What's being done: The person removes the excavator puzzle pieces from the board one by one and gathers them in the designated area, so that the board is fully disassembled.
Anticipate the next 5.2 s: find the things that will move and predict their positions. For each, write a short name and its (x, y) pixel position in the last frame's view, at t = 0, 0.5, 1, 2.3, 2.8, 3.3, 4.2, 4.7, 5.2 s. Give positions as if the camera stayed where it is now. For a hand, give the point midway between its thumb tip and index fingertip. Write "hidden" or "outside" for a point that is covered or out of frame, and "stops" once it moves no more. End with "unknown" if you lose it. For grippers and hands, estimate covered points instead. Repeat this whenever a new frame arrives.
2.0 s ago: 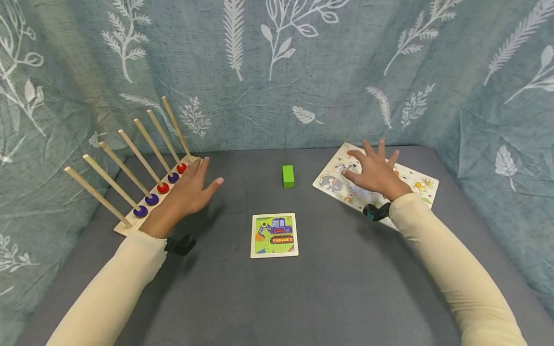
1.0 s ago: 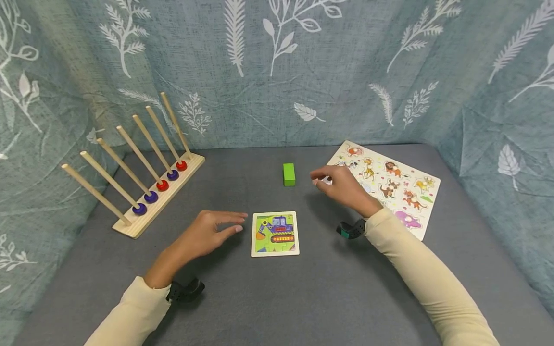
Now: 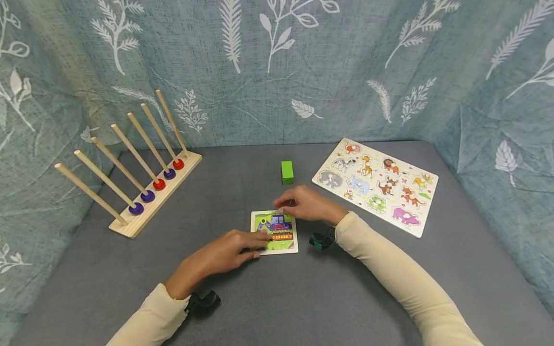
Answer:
green puzzle piece with excavator arm joint: (261, 221) (261, 221) (261, 221) (261, 221) (261, 221) (260, 220) (260, 218) (277, 209) (289, 210)
right hand: (266, 207) (257, 212) (251, 214) (249, 213) (249, 213) (248, 211) (250, 212) (265, 202) (277, 202)

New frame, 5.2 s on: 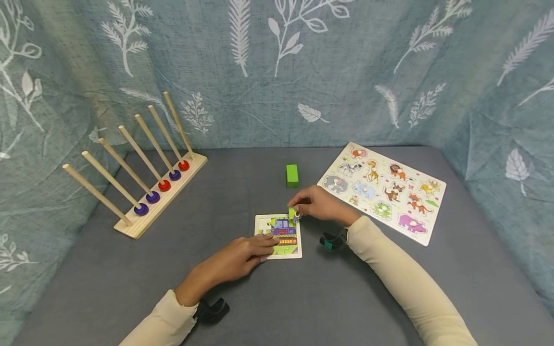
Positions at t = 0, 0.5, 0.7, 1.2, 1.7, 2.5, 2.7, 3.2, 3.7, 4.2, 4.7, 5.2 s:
green puzzle piece with excavator arm joint: (293, 214) (310, 219) stops
right hand: (282, 206) (297, 211) (297, 211) (298, 213) (293, 205) (265, 220) stops

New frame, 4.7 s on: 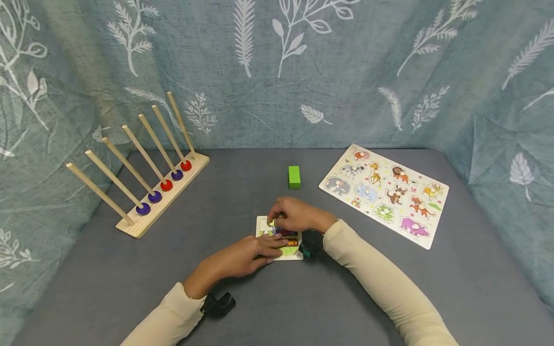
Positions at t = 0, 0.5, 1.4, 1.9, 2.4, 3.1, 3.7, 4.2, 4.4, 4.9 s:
green puzzle piece with excavator cab front: (274, 224) (276, 224) (276, 223) (278, 223) (278, 222) (286, 216) (305, 215) (321, 214) (325, 215) (326, 219)
right hand: (262, 221) (264, 220) (264, 220) (266, 218) (267, 218) (275, 209) (293, 209) (308, 208) (313, 210) (314, 215)

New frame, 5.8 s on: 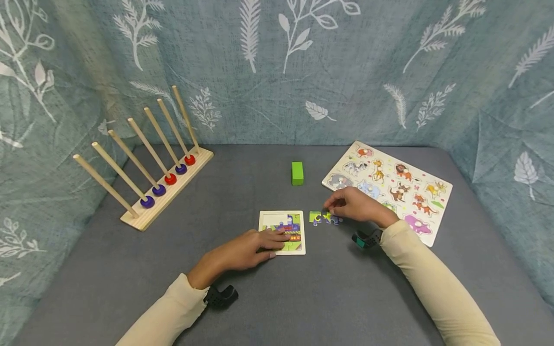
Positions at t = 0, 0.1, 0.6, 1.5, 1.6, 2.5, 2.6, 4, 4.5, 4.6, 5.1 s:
right hand: (316, 209) (313, 208) (298, 210) (279, 216) (279, 216) (278, 218) (277, 218) (278, 209) (277, 210) (278, 211) (279, 215)

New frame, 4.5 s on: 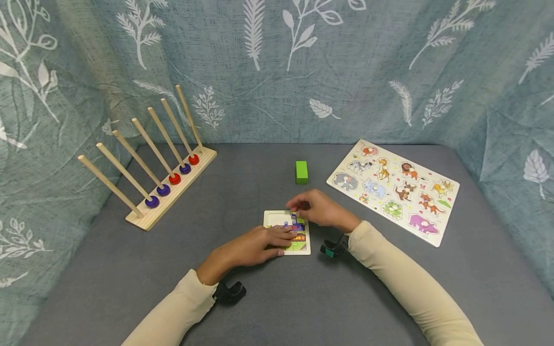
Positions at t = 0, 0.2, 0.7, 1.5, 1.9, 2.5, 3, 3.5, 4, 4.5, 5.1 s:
green puzzle piece with excavator cab rear: (297, 218) (297, 218) (296, 221) (303, 216) (313, 210) (329, 213) (338, 213) (349, 215) (354, 218) stops
right hand: (281, 209) (282, 211) (284, 214) (288, 208) (297, 202) (314, 204) (323, 204) (334, 208) (337, 213) stops

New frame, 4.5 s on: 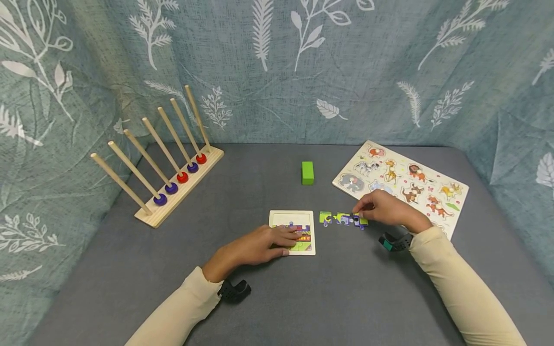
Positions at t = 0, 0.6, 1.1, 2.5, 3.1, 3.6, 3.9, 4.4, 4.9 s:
left hand: (284, 245) (284, 244) (284, 245) (272, 249) (276, 251) (280, 250) stops
right hand: (343, 214) (344, 214) (343, 211) (297, 215) (280, 216) (275, 219) (274, 220) stops

